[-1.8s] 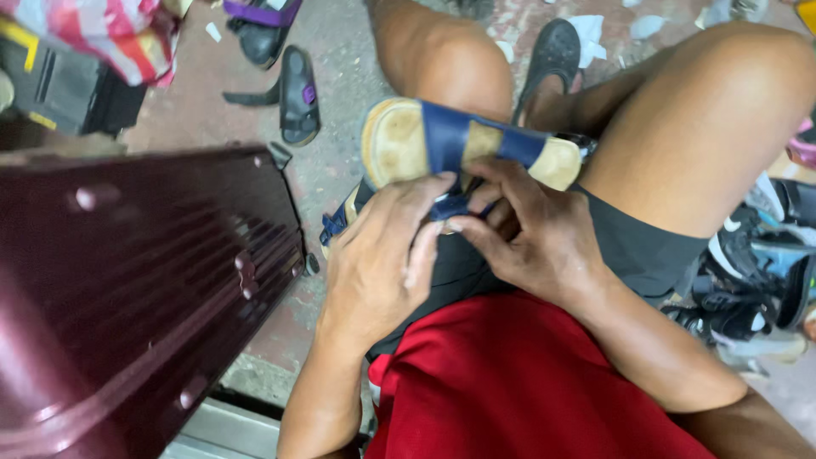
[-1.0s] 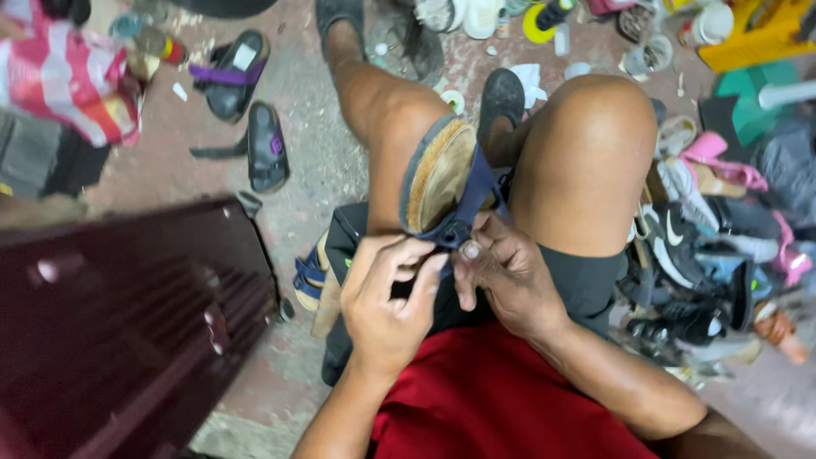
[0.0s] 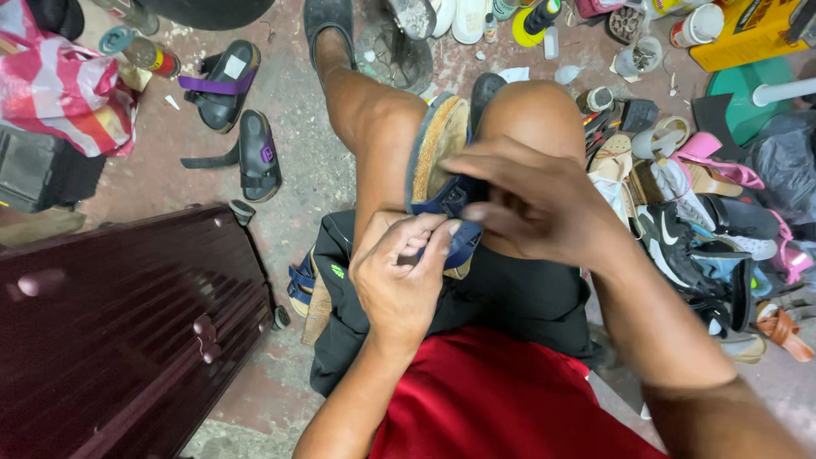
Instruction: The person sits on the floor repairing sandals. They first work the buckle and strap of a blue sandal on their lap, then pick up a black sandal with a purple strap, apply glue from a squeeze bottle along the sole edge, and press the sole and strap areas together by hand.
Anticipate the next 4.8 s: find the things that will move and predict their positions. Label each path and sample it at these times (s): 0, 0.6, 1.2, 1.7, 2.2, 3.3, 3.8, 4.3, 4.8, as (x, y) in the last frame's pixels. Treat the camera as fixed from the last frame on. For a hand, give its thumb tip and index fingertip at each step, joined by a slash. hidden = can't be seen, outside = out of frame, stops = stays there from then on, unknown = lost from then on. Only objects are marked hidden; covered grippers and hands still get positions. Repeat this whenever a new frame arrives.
blue two-strap buckle sandal: (444, 185) (459, 201) (454, 211) (445, 199) (457, 207) (460, 208) (455, 209) (451, 214) (441, 212)
left hand: (452, 223)/(438, 215) (460, 249)/(443, 243) (458, 236)/(437, 180) (415, 218)/(397, 172) (469, 296)/(430, 229) (463, 283)/(449, 240) (460, 288)/(453, 246) (447, 296)/(448, 253) (439, 292)/(439, 248)
right hand: (469, 221)/(453, 168) (470, 244)/(473, 215) (482, 209)/(446, 180) (485, 215)/(479, 177) (486, 279)/(483, 230) (484, 262)/(496, 257) (460, 278)/(472, 252) (472, 270)/(473, 248) (464, 278)/(463, 250)

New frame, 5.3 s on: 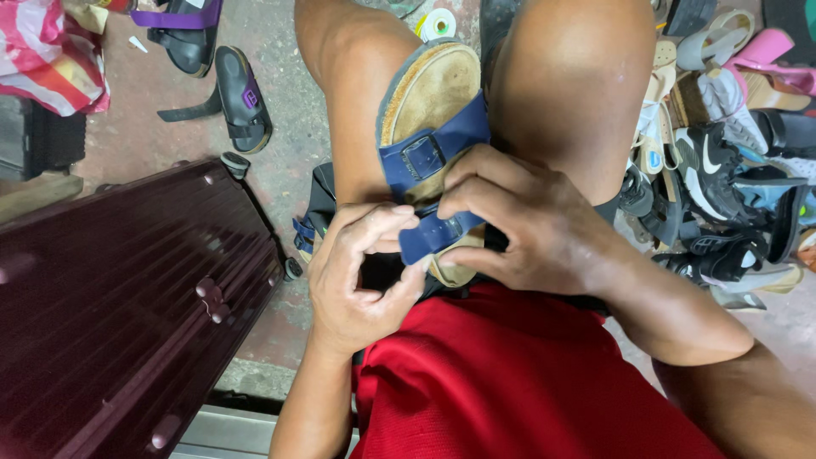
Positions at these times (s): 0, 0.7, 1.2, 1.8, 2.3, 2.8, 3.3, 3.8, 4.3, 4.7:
blue two-strap buckle sandal: (433, 159) (435, 166) (429, 166) (419, 169) (435, 178) (434, 180) (434, 175) (443, 174) stops
left hand: (423, 248)/(397, 209) (447, 250)/(445, 207) (459, 241)/(440, 202) (449, 235)/(422, 208) (430, 255)/(419, 211) (408, 259)/(398, 223) (419, 260)/(424, 198) (445, 264)/(439, 186) (438, 254)/(441, 190) (431, 245)/(440, 186)
right hand: (444, 262)/(449, 212) (479, 234)/(488, 226) (510, 198)/(497, 200) (491, 218)/(482, 216) (472, 276)/(457, 248) (457, 259)/(440, 225) (440, 255)/(427, 229) (480, 257)/(498, 241) (460, 248)/(470, 228) (454, 256)/(464, 231)

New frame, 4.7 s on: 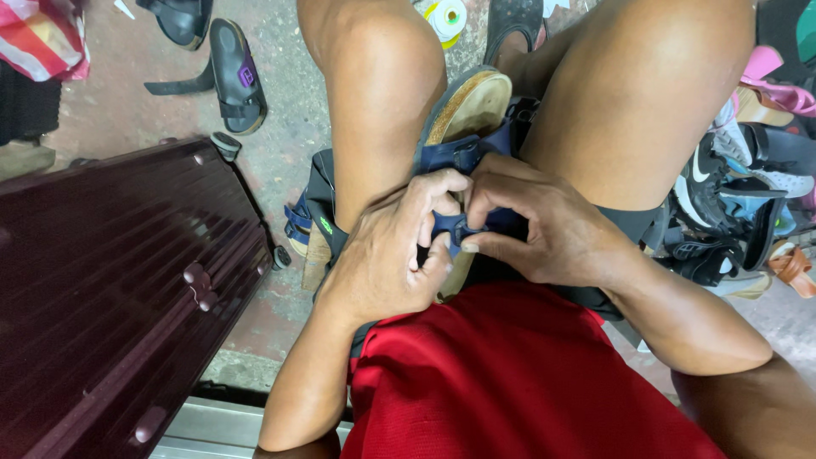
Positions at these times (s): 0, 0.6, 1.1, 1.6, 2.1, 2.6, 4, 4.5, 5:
blue two-strap buckle sandal: (459, 166) (460, 180) (463, 183) (385, 192) (230, 189) (247, 146) (316, 67) stops
blue buckle sandal with white label: (298, 226) (298, 226) (298, 226) (298, 226) (298, 226) (298, 226) (314, 197) (213, 106) (426, 171)
left hand: (443, 237)/(458, 177) (429, 245)/(453, 188) (437, 248)/(464, 195) (391, 275)/(343, 208) (267, 191)/(232, 164) (256, 164)/(242, 130) (292, 186)/(285, 189) (210, 155)/(169, 112) (369, 196)/(385, 121)
right hand: (465, 250)/(479, 225) (482, 256)/(467, 211) (476, 260)/(479, 223) (534, 211)/(529, 179) (438, 201)/(443, 194) (438, 189)/(445, 188) (450, 185)/(461, 191) (451, 182)/(455, 166) (479, 250)/(475, 137)

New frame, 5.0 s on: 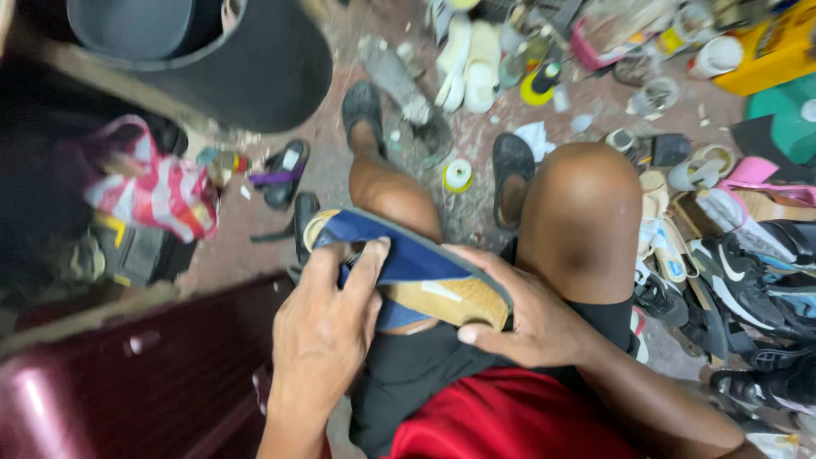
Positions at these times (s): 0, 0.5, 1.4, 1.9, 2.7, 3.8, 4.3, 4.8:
blue buckle sandal with white label: (408, 272) (417, 269) (406, 262) (412, 287) (389, 290) stops
left hand: (375, 293)/(379, 242) (406, 302)/(352, 251) (368, 285)/(390, 222) (388, 308)/(410, 255) (427, 330)/(397, 291) (413, 343)/(385, 294) (412, 347)/(385, 298) (383, 343)/(379, 306)
right hand: (466, 335)/(454, 249) (482, 281)/(479, 239) (439, 311)/(425, 288) (446, 316)/(438, 313) (452, 302)/(447, 285) (446, 323)/(433, 287) (418, 321)/(427, 308) (420, 321)/(424, 303)

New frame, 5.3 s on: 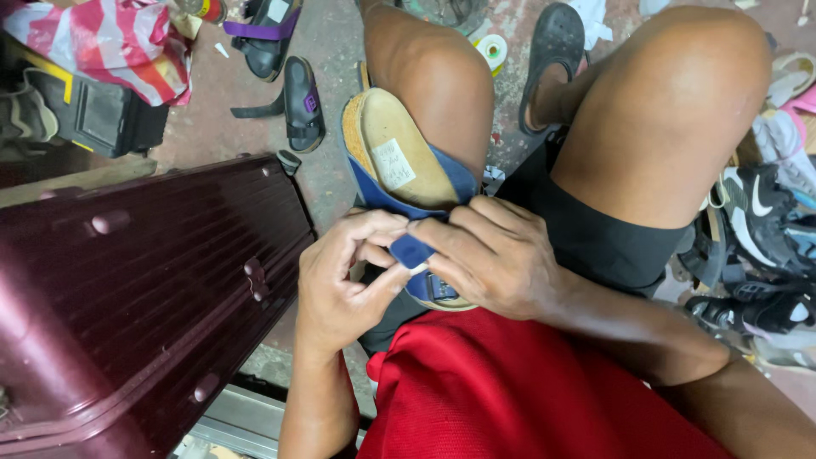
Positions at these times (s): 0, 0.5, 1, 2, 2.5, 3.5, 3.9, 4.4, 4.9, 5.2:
left hand: (410, 258)/(395, 217) (414, 243)/(408, 209) (425, 231)/(409, 189) (441, 224)/(431, 195) (441, 224)/(428, 192) (394, 250)/(376, 229) (424, 277)/(406, 233) (461, 248)/(434, 202) (449, 252)/(421, 207) (439, 248)/(412, 204)
right hand: (429, 260)/(423, 222) (465, 232)/(462, 211) (481, 215)/(472, 191) (489, 219)/(481, 194) (472, 240)/(469, 211) (450, 232)/(452, 198) (447, 268)/(457, 255) (453, 255)/(480, 249) (462, 245)/(485, 240) (450, 244)/(462, 230)

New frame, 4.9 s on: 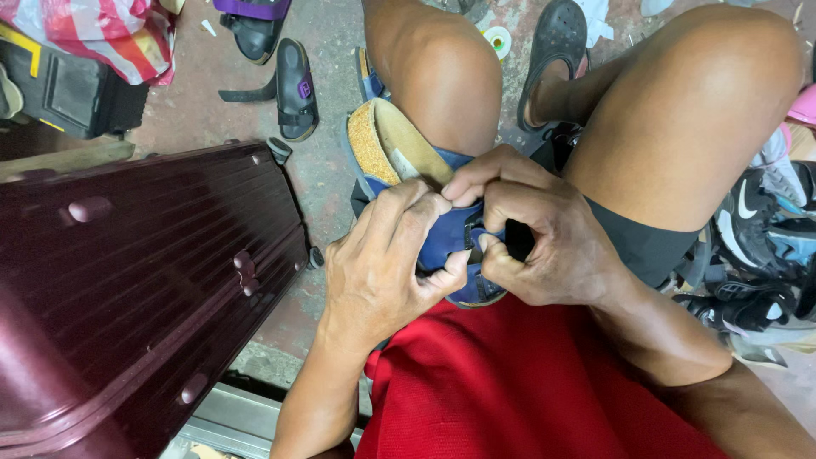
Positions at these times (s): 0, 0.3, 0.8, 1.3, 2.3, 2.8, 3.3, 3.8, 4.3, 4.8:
blue buckle sandal with white label: (427, 204) (426, 202) (427, 205) (420, 203) (424, 174) (426, 181) (432, 157) (439, 123) (432, 127) (422, 132)
left hand: (462, 248)/(438, 200) (452, 243)/(429, 196) (456, 248)/(433, 198) (436, 253)/(406, 197) (459, 276)/(421, 242) (447, 262)/(398, 238) (450, 231)/(397, 198) (469, 219)/(429, 172) (467, 230)/(428, 182) (458, 237)/(432, 193)
right hand: (478, 241)/(504, 237) (463, 240)/(477, 226) (456, 249)/(472, 213) (481, 250)/(502, 186) (486, 264)/(468, 219) (464, 262)/(440, 200) (489, 236)/(457, 145) (503, 188)/(475, 152) (491, 212)/(487, 170) (487, 200)/(498, 191)

